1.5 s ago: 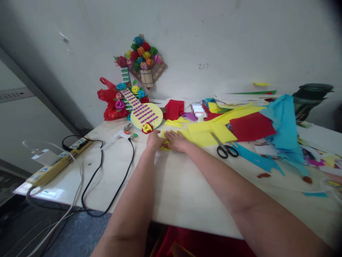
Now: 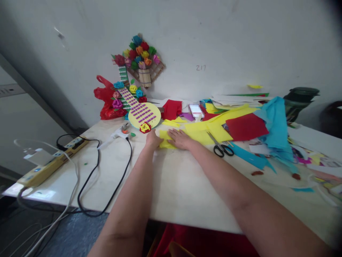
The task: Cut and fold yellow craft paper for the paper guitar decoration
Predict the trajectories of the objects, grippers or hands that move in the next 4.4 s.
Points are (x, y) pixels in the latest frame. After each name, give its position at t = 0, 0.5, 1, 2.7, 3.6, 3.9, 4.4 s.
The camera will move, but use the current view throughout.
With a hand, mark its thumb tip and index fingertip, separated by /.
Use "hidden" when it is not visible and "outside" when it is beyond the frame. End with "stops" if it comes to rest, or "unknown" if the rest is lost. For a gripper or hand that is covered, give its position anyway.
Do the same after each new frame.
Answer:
right hand: (168, 140)/(168, 132) (168, 140)/(167, 133) (168, 140)/(167, 132) (169, 143)/(169, 131) (179, 131)/(177, 121) (174, 139)/(169, 134) (174, 138)/(170, 133)

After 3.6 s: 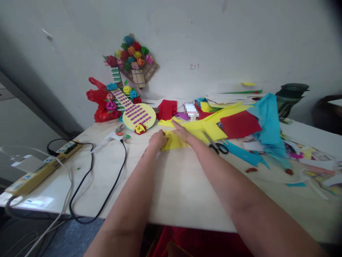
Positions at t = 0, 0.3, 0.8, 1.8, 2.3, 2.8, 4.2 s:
left hand: (167, 138)/(164, 135) (168, 137)/(163, 135) (166, 137)/(161, 137) (176, 143)/(171, 141) (169, 137)/(163, 138) (168, 139)/(166, 137) (170, 136)/(168, 135)
right hand: (174, 131)/(171, 121) (169, 139)/(165, 134) (169, 139)/(165, 134) (172, 136)/(167, 134) (171, 139)/(166, 138) (173, 138)/(167, 134) (175, 133)/(167, 132)

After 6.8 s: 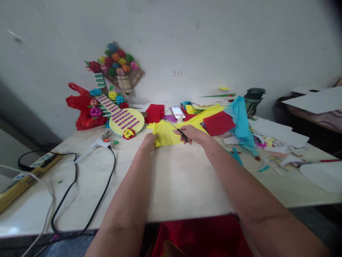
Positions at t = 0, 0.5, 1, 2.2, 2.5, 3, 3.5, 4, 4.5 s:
yellow crepe paper strip: (169, 133) (172, 133) (170, 130) (175, 127) stops
black-handled scissors: (180, 133) (184, 126) (183, 122) (176, 144) (175, 141) (173, 138) stops
left hand: (159, 135)/(160, 133) (161, 134)/(162, 132) (161, 131)/(161, 129) (160, 130)/(161, 126) stops
right hand: (174, 132)/(178, 136) (180, 127)/(185, 129) (179, 123)/(184, 123) (174, 138)/(174, 150) (172, 135)/(171, 144) (171, 134)/(170, 142) stops

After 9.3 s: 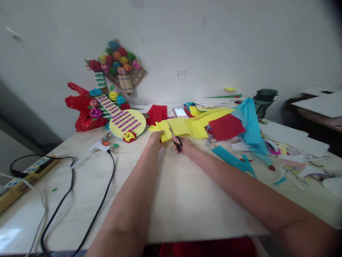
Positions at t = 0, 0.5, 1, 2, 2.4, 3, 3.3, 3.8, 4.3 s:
right hand: (172, 135)/(174, 142) (172, 133)/(173, 140) (171, 134)/(174, 141) (170, 132)/(173, 138) (170, 132)/(172, 137) (170, 133)/(173, 138) (170, 130)/(173, 136) stops

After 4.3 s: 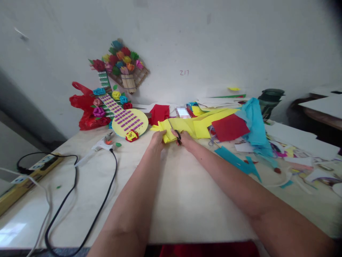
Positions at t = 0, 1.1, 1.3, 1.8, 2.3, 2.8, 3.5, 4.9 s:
yellow crepe paper strip: (180, 126) (179, 125) (178, 125) (178, 124) (177, 124) (177, 125) (177, 125) (161, 132)

